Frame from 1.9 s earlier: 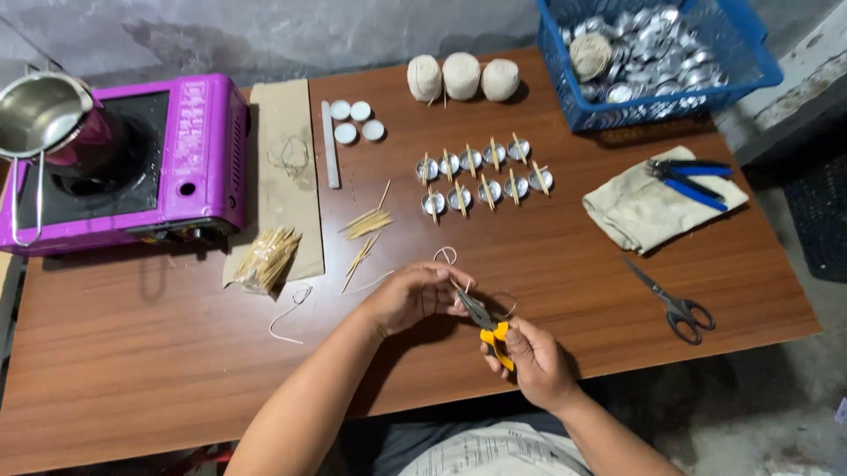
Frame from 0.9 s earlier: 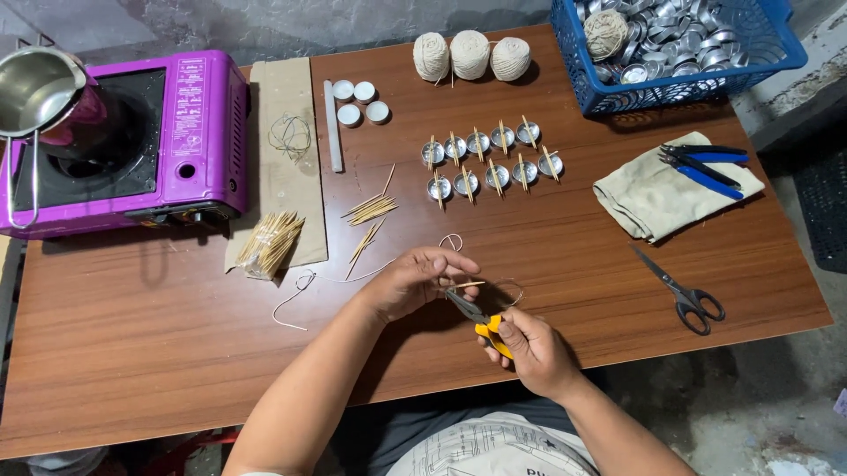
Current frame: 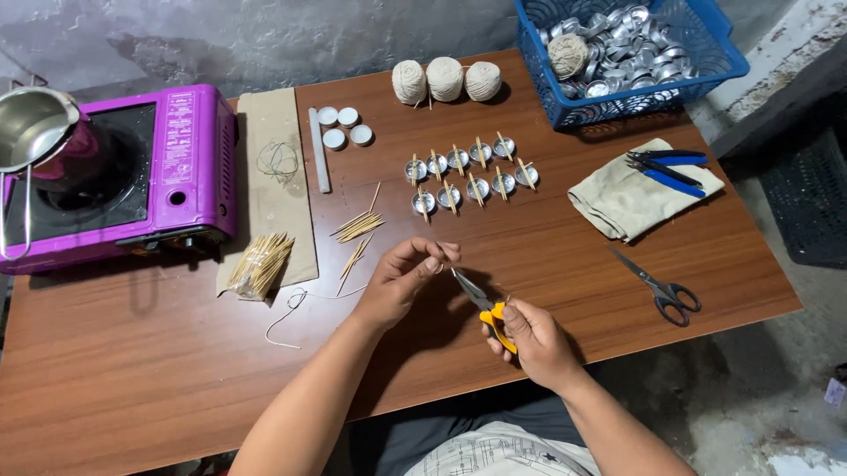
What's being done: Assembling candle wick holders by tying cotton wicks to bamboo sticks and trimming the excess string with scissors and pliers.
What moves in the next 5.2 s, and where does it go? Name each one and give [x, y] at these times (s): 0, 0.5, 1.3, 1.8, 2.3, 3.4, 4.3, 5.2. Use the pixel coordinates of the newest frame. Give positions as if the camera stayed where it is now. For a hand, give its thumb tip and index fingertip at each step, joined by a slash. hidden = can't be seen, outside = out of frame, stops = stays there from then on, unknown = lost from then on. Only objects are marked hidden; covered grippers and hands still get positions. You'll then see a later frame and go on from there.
yellow-handled needle-nose pliers: [490, 309] [506, 303] [555, 251] [543, 252] stops
bamboo stick holder with short wick: [449, 262] [468, 262] [456, 257] [457, 262] [466, 265] [471, 285] [473, 265] [467, 277]
left hand: [436, 264]/[441, 258] [453, 268]/[456, 260] [450, 266]/[454, 256] [451, 265]/[454, 260] [460, 274]/[464, 267] [460, 296]/[465, 298] [462, 276]/[464, 269] [465, 289]/[465, 282]
right hand: [504, 310]/[486, 325] [518, 303]/[511, 330] [553, 261]/[567, 267] [534, 266]/[556, 257] [469, 271]/[470, 260] [471, 284]/[468, 282] [481, 268]/[476, 263] [472, 269]/[467, 269]

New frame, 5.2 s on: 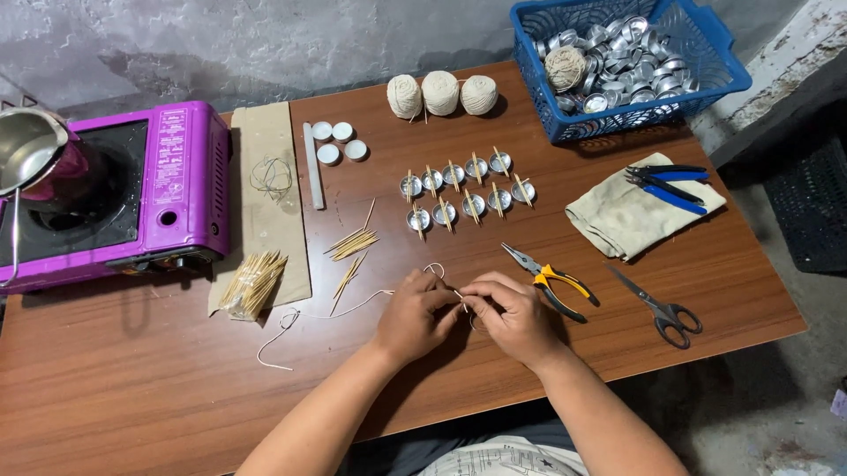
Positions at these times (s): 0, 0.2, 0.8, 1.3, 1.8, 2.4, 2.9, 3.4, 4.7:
bamboo stick holder with short wick: [461, 297] [459, 300] [459, 296] [458, 291] [459, 293] [456, 295] [413, 266] [419, 281] [429, 263]
aluminium tealight cup: hidden hidden hidden hidden hidden [623, 58] [459, 249] [449, 257] [429, 265]
left hand: [460, 308]/[460, 302] [457, 314]/[457, 308] [461, 305]/[465, 294] [458, 300]/[462, 298] [460, 300]/[461, 300] [458, 302]/[459, 303] [414, 271]/[417, 273] [410, 302]/[410, 291] [410, 279]/[404, 272]
right hand: [465, 291]/[460, 291] [461, 295]/[457, 295] [473, 289]/[469, 279] [628, 53]/[621, 52] [605, 95]/[604, 88] [629, 54]/[631, 49] [470, 263]/[459, 251] [457, 275]/[451, 258] [441, 292]/[440, 304]

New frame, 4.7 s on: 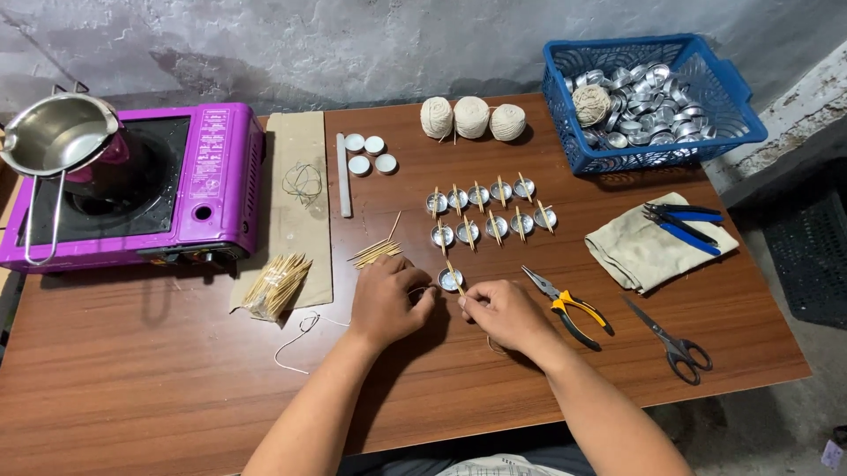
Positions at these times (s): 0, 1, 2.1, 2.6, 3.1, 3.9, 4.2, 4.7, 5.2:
long white cotton wick string: [339, 324] [339, 324] [339, 324] [423, 298] [421, 293] [399, 295] [397, 308] [392, 298] [392, 298]
left hand: [434, 292]/[428, 284] [444, 298]/[438, 281] [407, 279]/[407, 272] [408, 302]/[412, 298] [421, 293]/[423, 281] [408, 280]/[409, 266] [380, 270]/[379, 256] [370, 262]/[367, 260] [365, 265]/[364, 267]
right hand: [465, 307]/[462, 318] [463, 302]/[469, 307] [484, 288]/[481, 284] [513, 332]/[512, 337] [505, 335]/[500, 333] [512, 309]/[503, 313] [518, 306]/[511, 314] [508, 306]/[507, 320] [508, 310]/[508, 324]

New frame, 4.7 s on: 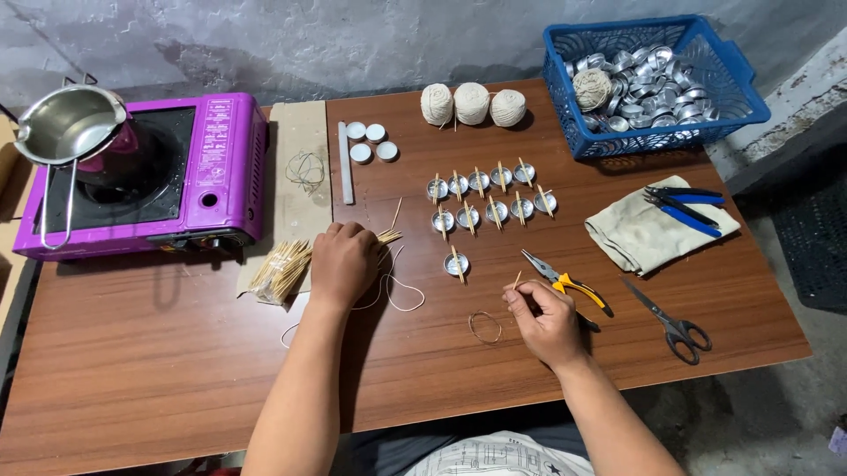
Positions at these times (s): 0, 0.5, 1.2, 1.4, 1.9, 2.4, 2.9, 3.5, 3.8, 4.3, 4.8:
pair of thin bamboo sticks: [516, 280] [516, 284] [517, 287] [521, 282] [489, 300] [487, 302] [482, 297] [490, 302] [491, 303] [500, 301] [500, 300]
left hand: [374, 247]/[371, 245] [369, 250]/[367, 252] [391, 246]/[398, 234] [444, 275]/[443, 264] [495, 312]/[497, 303] [497, 314]/[499, 308] [488, 306]/[489, 309] [496, 316]/[495, 315] [495, 317]/[496, 312] [436, 276]/[436, 271] [392, 274]/[385, 272]
right hand: [508, 287]/[508, 301] [509, 291]/[508, 304] [509, 291]/[507, 301] [515, 292]/[509, 304] [489, 309]/[490, 306] [490, 311]/[494, 316] [488, 321]/[490, 326] [490, 316]/[501, 339] [492, 317]/[504, 338] [498, 313]/[504, 331] [497, 313]/[503, 329]

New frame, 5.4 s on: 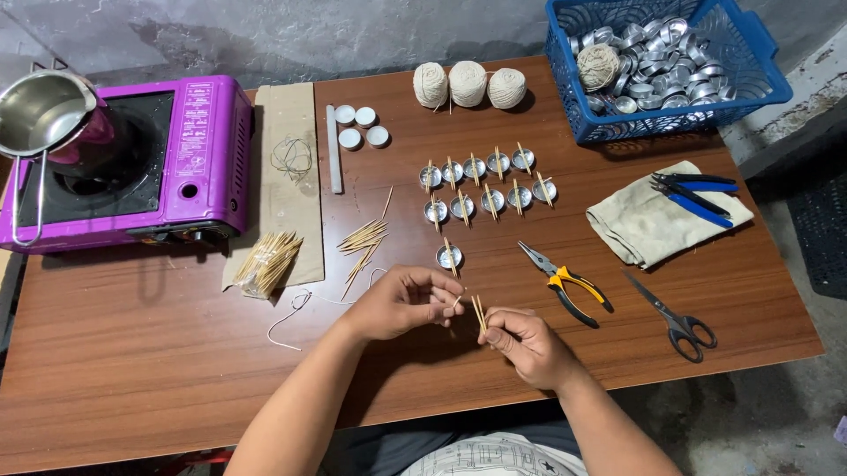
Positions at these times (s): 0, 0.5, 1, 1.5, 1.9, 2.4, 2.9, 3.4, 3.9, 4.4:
long white cotton wick string: [384, 272] [388, 273] [390, 276] [395, 282] stops
pair of thin bamboo sticks: [479, 315] [486, 320] [484, 328] [479, 330] [481, 334] [477, 320] [479, 334] [482, 333] [487, 330] [481, 306]
left hand: [454, 315]/[464, 292] [465, 313]/[472, 292] [471, 321]/[478, 299] [475, 335]/[484, 315] [478, 338]/[484, 327] [476, 327]/[474, 325] [482, 329]/[474, 334] [484, 327]/[480, 326] [483, 318]/[482, 312] [480, 304]/[476, 302]
right hand: [486, 327]/[495, 353] [497, 332]/[497, 355] [495, 339]/[498, 364] [492, 339]/[493, 361] [492, 342]/[494, 365] [479, 323]/[474, 305] [477, 318]/[471, 316] [484, 317]/[479, 316] [489, 315]/[486, 315] [481, 309]/[478, 294]

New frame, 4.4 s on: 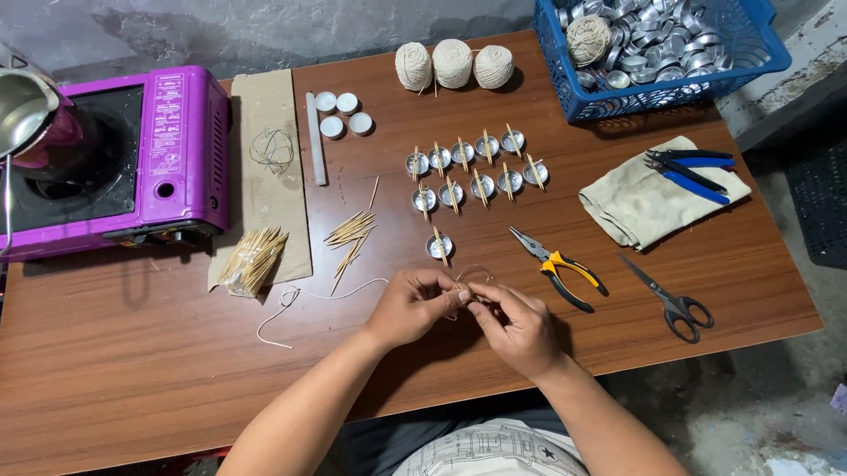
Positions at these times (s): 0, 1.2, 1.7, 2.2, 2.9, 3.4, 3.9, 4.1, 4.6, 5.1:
left hand: [471, 294]/[467, 293] [474, 307]/[475, 298] [476, 309]/[477, 299] [468, 298]/[468, 295] [467, 305]/[464, 318] [468, 308]/[468, 313] [475, 320]/[473, 316] [476, 316]/[472, 317] [470, 322]/[465, 315] [477, 311]/[481, 308]
right hand: [472, 300]/[468, 285] [479, 304]/[475, 304] [481, 305]/[477, 303] [478, 302]/[473, 301] [479, 308]/[475, 292] [482, 299]/[486, 273] [475, 305]/[479, 285] [478, 303]/[479, 283] [470, 308]/[465, 288] [482, 301]/[486, 282]

